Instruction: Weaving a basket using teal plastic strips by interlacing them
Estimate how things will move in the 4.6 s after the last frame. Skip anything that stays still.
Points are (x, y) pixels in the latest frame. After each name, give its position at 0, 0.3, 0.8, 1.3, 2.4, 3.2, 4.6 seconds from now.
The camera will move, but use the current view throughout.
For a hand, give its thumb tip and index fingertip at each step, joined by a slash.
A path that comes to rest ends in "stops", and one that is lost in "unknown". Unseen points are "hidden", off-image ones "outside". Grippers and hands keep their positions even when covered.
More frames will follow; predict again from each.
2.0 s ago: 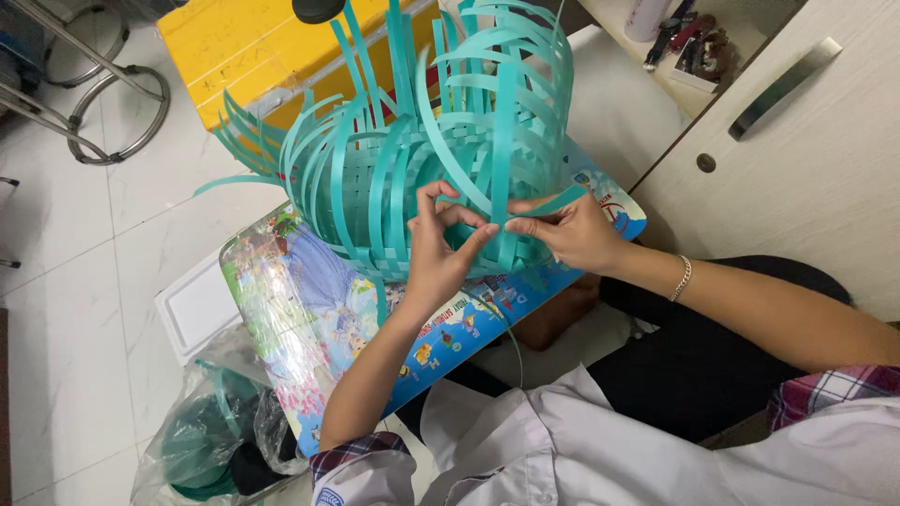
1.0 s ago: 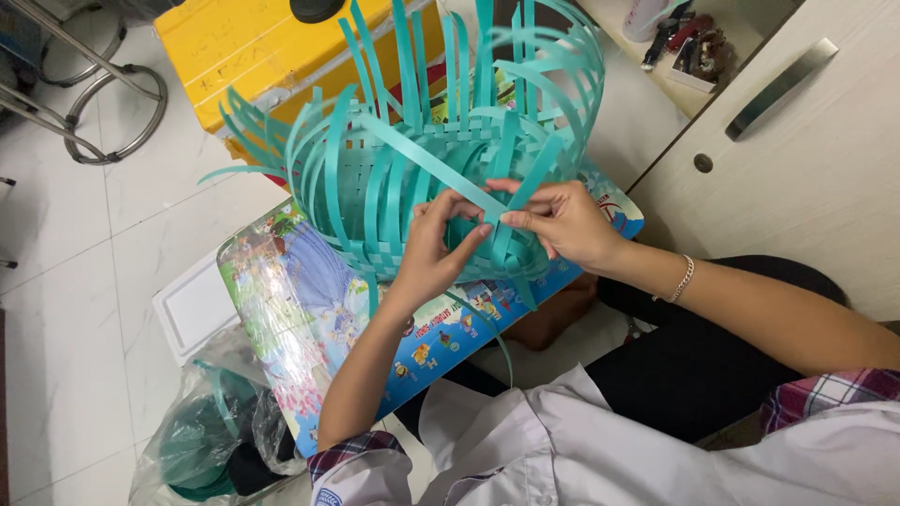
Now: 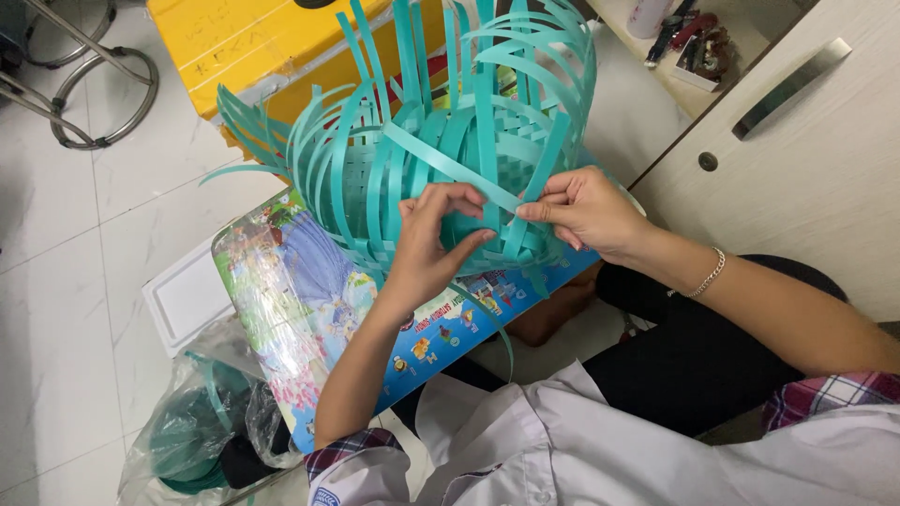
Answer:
light teal plastic strip: (453, 167) (454, 169) (457, 167) (466, 163) (431, 223) (437, 219) (476, 213)
left hand: (497, 234)/(481, 206) (502, 239)/(477, 212) (507, 239)/(503, 223) (505, 231)/(508, 220) (498, 239)/(497, 232) (508, 232)/(506, 222) (503, 219)/(483, 206)

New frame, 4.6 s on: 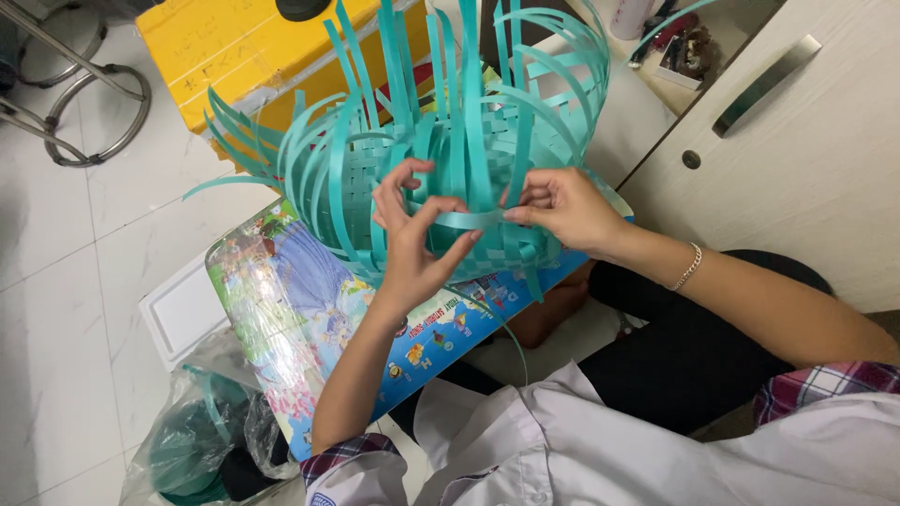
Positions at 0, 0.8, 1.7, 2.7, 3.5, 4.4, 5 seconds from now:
light teal plastic strip: (457, 219) (439, 182) (446, 167) (445, 183) (454, 197) (438, 202) (483, 221)
left hand: (482, 225)/(462, 213) (491, 234)/(475, 221) (496, 226)/(479, 237) (499, 232)/(478, 215) (502, 226)/(481, 194) (490, 220)/(484, 203) (476, 209)/(474, 210)
right hand: (503, 211)/(510, 210) (498, 209)/(502, 201) (502, 195)/(516, 199) (507, 219)/(491, 189) (508, 219)/(494, 193) (508, 214)/(497, 196) (503, 218)/(488, 192)

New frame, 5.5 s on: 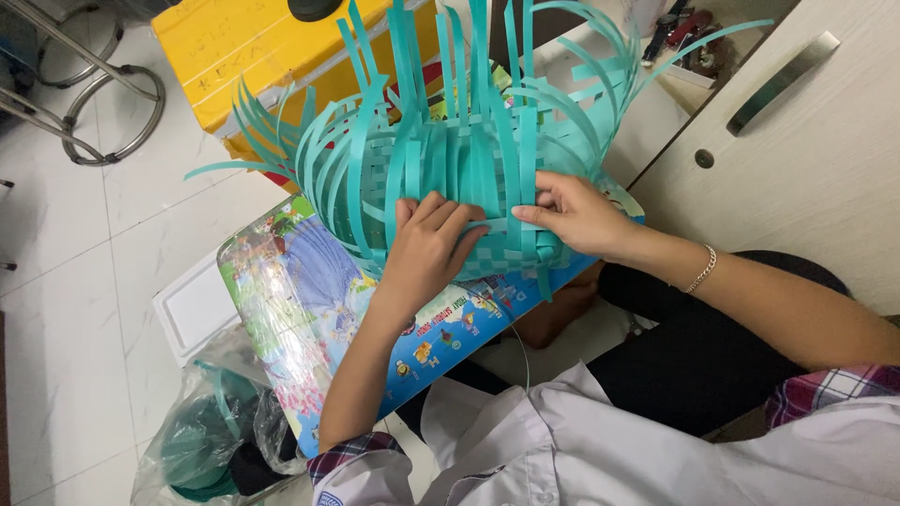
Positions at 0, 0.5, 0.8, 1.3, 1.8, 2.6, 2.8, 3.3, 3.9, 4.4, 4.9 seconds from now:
teal woven plastic basket: (453, 177) (451, 178) (453, 178) (454, 177) (452, 179) (456, 178) (462, 178) (467, 170) (474, 167) stops
light teal plastic strip: (489, 225) (491, 224) (493, 225) (482, 225) (469, 230) (467, 214) (477, 193) (481, 179) (491, 165) (493, 171) (485, 166)
left hand: (486, 227)/(482, 222) (487, 225)/(486, 218) (490, 226)/(489, 222) (487, 220)/(490, 204) (477, 222)/(464, 166) (487, 244)/(479, 258) (482, 237)/(476, 221) (501, 220)/(492, 216) (501, 229)/(502, 234) (496, 251)/(501, 256) (525, 247)/(507, 245)
right hand: (513, 210)/(499, 185) (508, 233)/(505, 180) (510, 234)/(507, 185) (524, 235)/(521, 220) (502, 236)/(498, 227) (514, 216)/(509, 204) (518, 210)/(513, 198) (527, 200)/(520, 193) (537, 189)/(529, 184) (528, 191)/(523, 186) (535, 189)/(531, 187)

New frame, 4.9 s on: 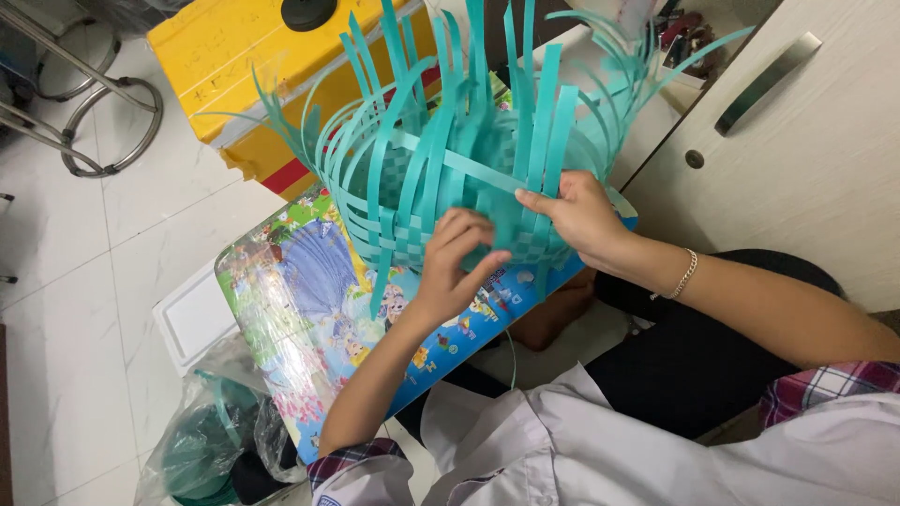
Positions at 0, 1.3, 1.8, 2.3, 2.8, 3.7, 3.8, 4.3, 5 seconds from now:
teal woven plastic basket: (470, 171) (468, 172) (467, 173) (465, 172) (453, 174) (448, 176) stops
light teal plastic strip: (475, 170) (479, 162) (480, 151) (465, 161) (443, 169) (474, 214) (480, 219) (482, 224) (476, 228)
left hand: (513, 249)/(495, 248) (449, 236)/(428, 253) (447, 228)/(425, 245) (448, 223)/(426, 246) (485, 230)/(461, 242) (467, 220)/(467, 200) (469, 231)/(469, 223) (469, 225)/(471, 219) (469, 222)/(469, 221)
right hand: (525, 192)/(521, 189) (526, 189)/(519, 178) (526, 187)/(516, 173) (512, 197)/(503, 183) (510, 224)/(497, 213) (501, 210)/(488, 182) (508, 201)/(495, 173) (504, 191)/(510, 159) (489, 233)/(488, 217)

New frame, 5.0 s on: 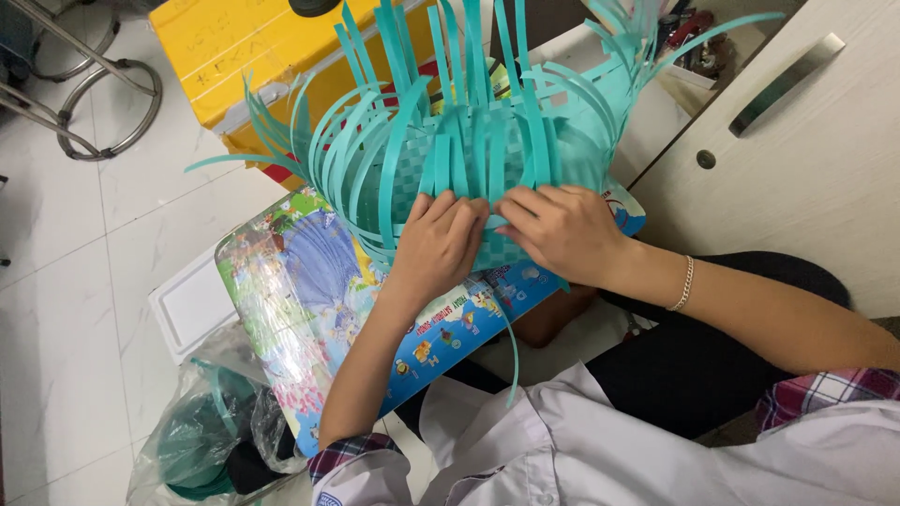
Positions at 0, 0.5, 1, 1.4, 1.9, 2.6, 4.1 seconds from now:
light teal plastic strip: (491, 221) (472, 215) (468, 194) (477, 188) (482, 178) (473, 170) (470, 177)
left hand: (484, 215)/(484, 213) (474, 233)/(459, 250) (482, 234)/(475, 225) (477, 220)/(467, 204) (494, 225)/(482, 217) (491, 224)/(488, 221) (488, 215)/(475, 216)
right hand: (503, 226)/(503, 210) (507, 223)/(508, 211) (514, 211)/(511, 190) (518, 211)/(513, 190) (519, 200)/(519, 180) (517, 201)/(518, 178) (521, 192)/(521, 192)

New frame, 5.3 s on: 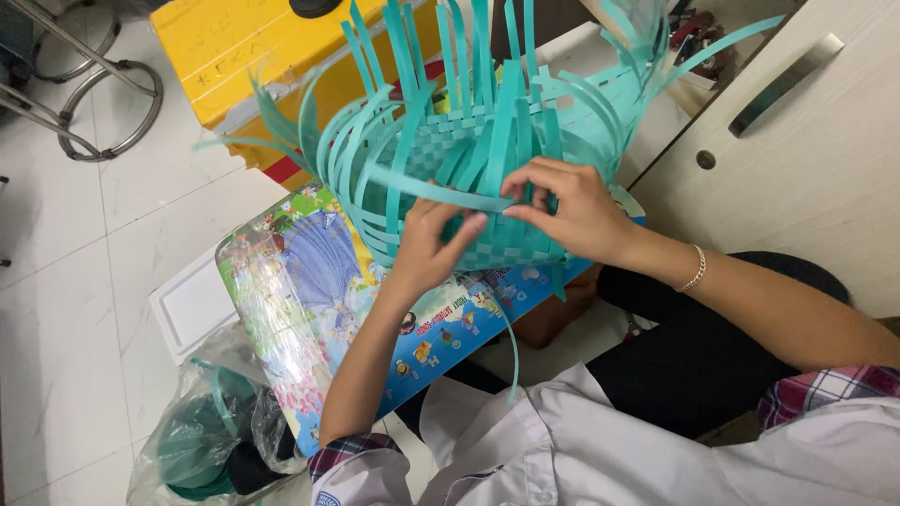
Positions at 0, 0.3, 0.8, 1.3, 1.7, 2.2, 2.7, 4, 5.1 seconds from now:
light teal plastic strip: (439, 193) (438, 204) (434, 206) (450, 142) (496, 73) (503, 65) (522, 113) (502, 98) (469, 108)
left hand: (488, 217)/(485, 216) (474, 203)/(482, 205) (475, 205)/(485, 198) (498, 219)/(479, 221) (507, 230)/(482, 232) (509, 231)/(481, 235) (492, 212)/(467, 219) (512, 242)/(486, 241) (510, 238)/(475, 247)
right hand: (507, 207)/(505, 193) (530, 178)/(521, 173) (512, 211)/(507, 201) (520, 188)/(521, 172) (548, 149)/(547, 148) (551, 142)/(547, 142) (545, 148)/(544, 147) (548, 151)/(552, 147) (531, 173)/(535, 166)

